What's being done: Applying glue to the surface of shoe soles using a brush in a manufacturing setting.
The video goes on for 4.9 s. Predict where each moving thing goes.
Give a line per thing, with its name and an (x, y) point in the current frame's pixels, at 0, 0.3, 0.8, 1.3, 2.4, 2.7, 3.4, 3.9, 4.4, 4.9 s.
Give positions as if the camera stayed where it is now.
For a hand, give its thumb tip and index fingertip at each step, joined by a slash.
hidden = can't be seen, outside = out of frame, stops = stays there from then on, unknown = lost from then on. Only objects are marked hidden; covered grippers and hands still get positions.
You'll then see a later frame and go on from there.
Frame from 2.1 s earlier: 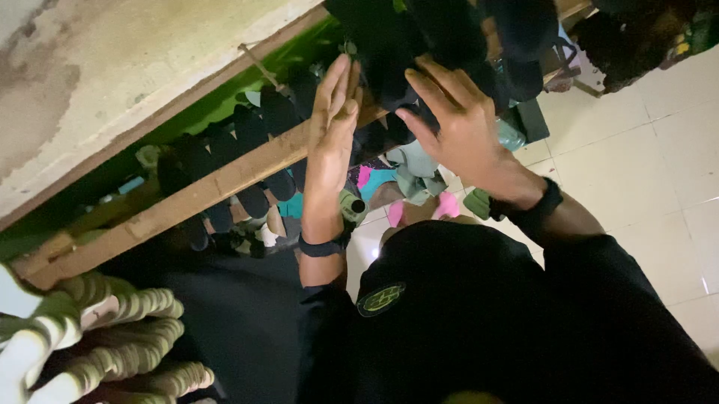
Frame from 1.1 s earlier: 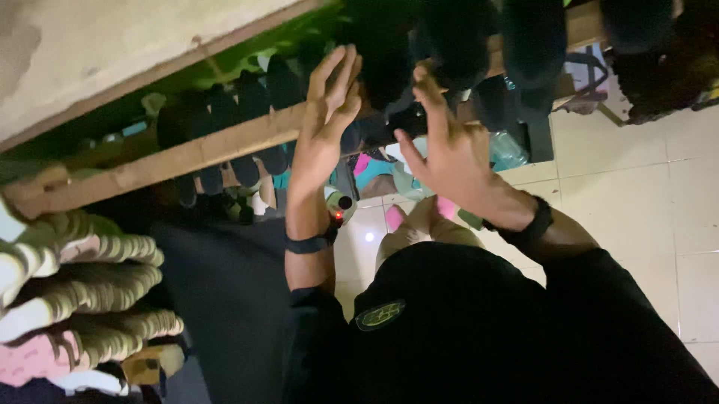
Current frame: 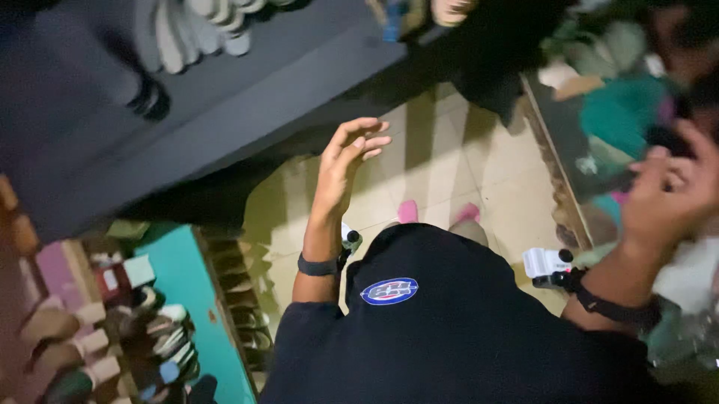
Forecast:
dark gray shoe insole: hidden hidden hidden hidden outside outside outside (79, 24) (86, 19) (99, 17)
blue-handled glue brush: (393, 17) (393, 17) (393, 17) (393, 17) (393, 17) (393, 17) (393, 17) (369, 74) (404, 58) (404, 62)
left hand: (361, 139)/(374, 122) (187, 159)/(198, 137) outside outside outside outside outside (47, 13)/outside (62, 12)/outside (75, 11)/outside
right hand: (657, 157)/(667, 145) (339, 97)/(328, 87) outside outside (7, 74)/outside outside (51, 109)/(35, 68) (256, 48)/(233, 22) outside outside

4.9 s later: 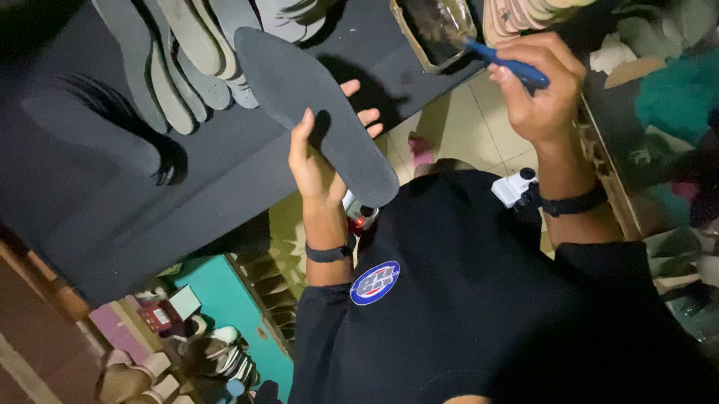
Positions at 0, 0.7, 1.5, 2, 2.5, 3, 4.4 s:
dark gray shoe insole: (318, 112) (344, 114) (340, 118) (350, 117) (371, 115) (372, 119) (381, 118)
blue-handled glue brush: (498, 58) (495, 66) (493, 51) (522, 38) (463, 112) (409, 145) (419, 135)
left hand: (303, 115)/(338, 84) (287, 116)/(360, 82) (284, 119)/(358, 85) (296, 116)/(364, 81) (327, 117)/(392, 93) (322, 107)/(381, 75) (330, 116)/(402, 105)
right hand: (505, 63)/(506, 55) (498, 72)/(498, 58) (497, 60)/(498, 47) (538, 41)/(547, 22) (465, 127)/(465, 108) (406, 182)/(407, 174) (418, 172)/(428, 159)

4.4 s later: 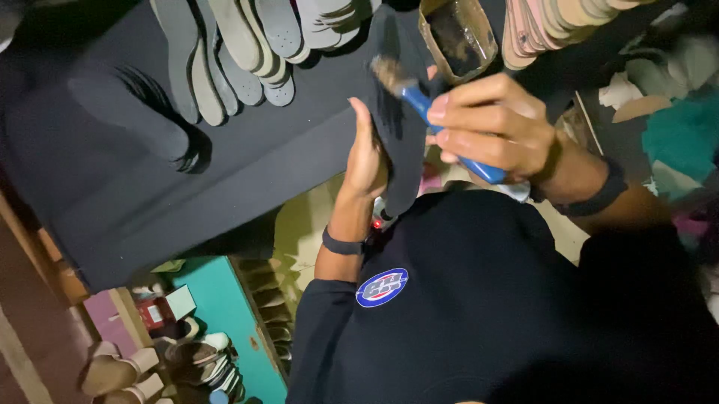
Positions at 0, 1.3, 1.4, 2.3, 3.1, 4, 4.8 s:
blue-handled glue brush: (438, 120) (461, 73) (432, 106) (450, 156) (503, 97) (492, 85) (451, 153)
left hand: (352, 103)/(421, 101) (356, 99)/(427, 93) (352, 102)/(422, 99) (334, 94)/(407, 69) (352, 94)/(425, 83) (346, 94)/(429, 83) (344, 88)/(418, 72)
right hand: (440, 144)/(452, 128) (473, 116)/(484, 80) (439, 154)/(448, 119) (443, 171)/(453, 158) (498, 114)/(503, 97) (487, 120)/(499, 90) (446, 178)/(453, 161)

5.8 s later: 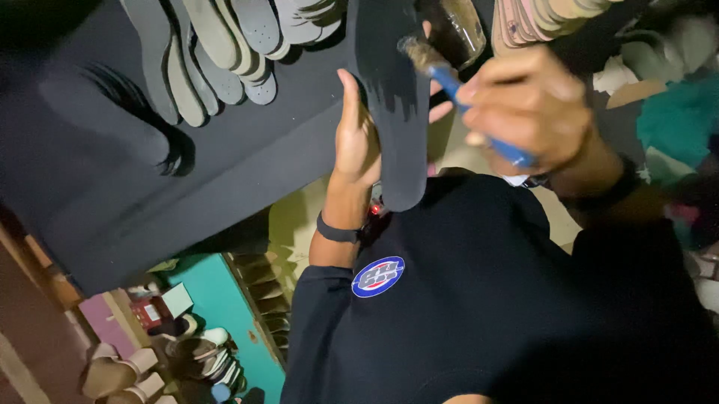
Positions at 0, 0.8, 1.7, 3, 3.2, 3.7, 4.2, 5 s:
dark gray shoe insole: (395, 90) (393, 94) (384, 89) (407, 100) (410, 100) (380, 89) (307, 155) (289, 166)
blue-handled glue brush: (466, 101) (438, 121) (487, 85) (503, 62) (462, 87) (455, 160) (371, 211) (379, 224)
left hand: (338, 74)/(405, 38) (341, 74)/(406, 50) (324, 74)/(396, 51) (356, 91)/(427, 79) (361, 93)/(431, 87) (331, 90)/(398, 71) (260, 164)/(309, 117) (246, 173)/(291, 138)
right hand: (464, 134)/(477, 116) (438, 150)/(449, 128) (479, 135)/(477, 109) (513, 94)/(520, 54) (454, 134)/(461, 115) (459, 186)/(457, 172) (386, 230)/(391, 218) (386, 234)/(389, 221)

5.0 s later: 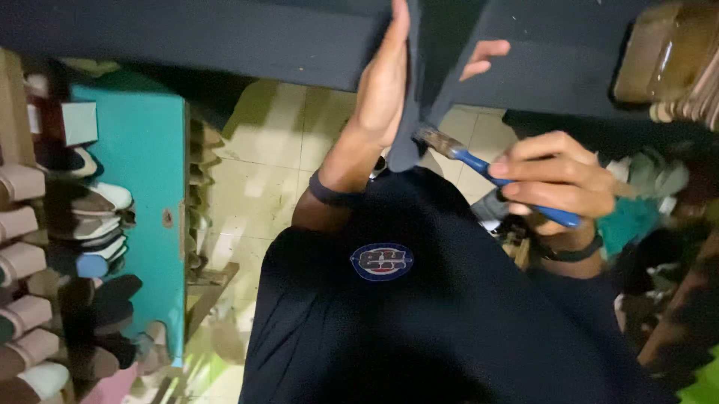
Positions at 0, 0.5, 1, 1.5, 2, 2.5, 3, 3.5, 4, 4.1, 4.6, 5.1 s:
dark gray shoe insole: (439, 45) (428, 47) (445, 58) (462, 64) (475, 68) (475, 67) (456, 63) (464, 70) (454, 56) (458, 57) stops
blue-handled glue brush: (494, 175) (487, 147) (499, 167) (545, 138) (547, 175) (504, 203) (474, 188) (553, 137) (491, 191) (516, 180) (492, 198) (512, 195)
left hand: (392, 9)/(472, 18) outside (409, 2)/(488, 14) outside/(507, 28) (439, 4)/(519, 22) (444, 15)/(511, 38) (417, 1)/(491, 22) (422, 13)/(499, 25) outside/(481, 13) outside/(498, 17) outside/(489, 17) outside/(497, 17)
right hand: (496, 189)/(508, 179) (490, 186)/(501, 173) (495, 205)/(513, 197) (522, 200)/(547, 191) (535, 215)/(556, 195) (503, 217)/(520, 208) (467, 217)/(476, 210) (555, 180)/(567, 150) (491, 218)/(502, 199) (519, 208)/(529, 185) (487, 218)/(504, 207) (508, 217)/(521, 196)

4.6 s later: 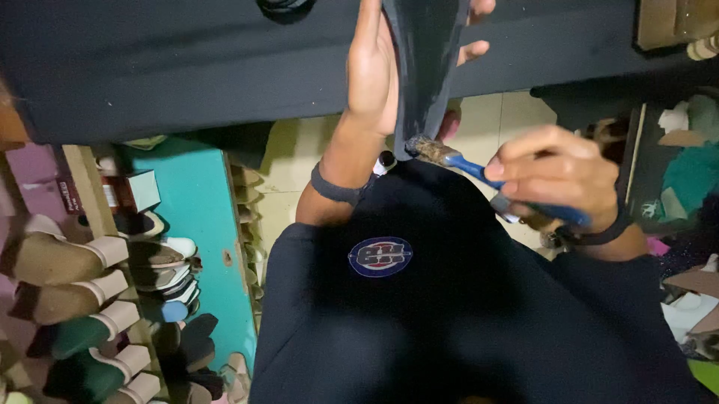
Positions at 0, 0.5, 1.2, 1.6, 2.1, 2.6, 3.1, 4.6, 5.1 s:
dark gray shoe insole: (427, 43) (432, 43) (440, 50) (440, 47) (446, 49) (452, 57) (450, 55) (463, 57) (467, 60)
blue-handled glue brush: (494, 180) (512, 173) (539, 158) (515, 171) (510, 178) (510, 190) (509, 191) (527, 179) (552, 173)
left hand: outside outside outside outside outside outside/(473, 2) outside/(462, 3) outside outside
right hand: (493, 201)/(508, 187) (512, 196)/(523, 172) (543, 181)/(554, 156) (527, 194)/(533, 171) (519, 200)/(525, 177) (512, 211)/(522, 186) (508, 215)/(520, 194) (527, 192)/(528, 172) (559, 189)/(552, 169)

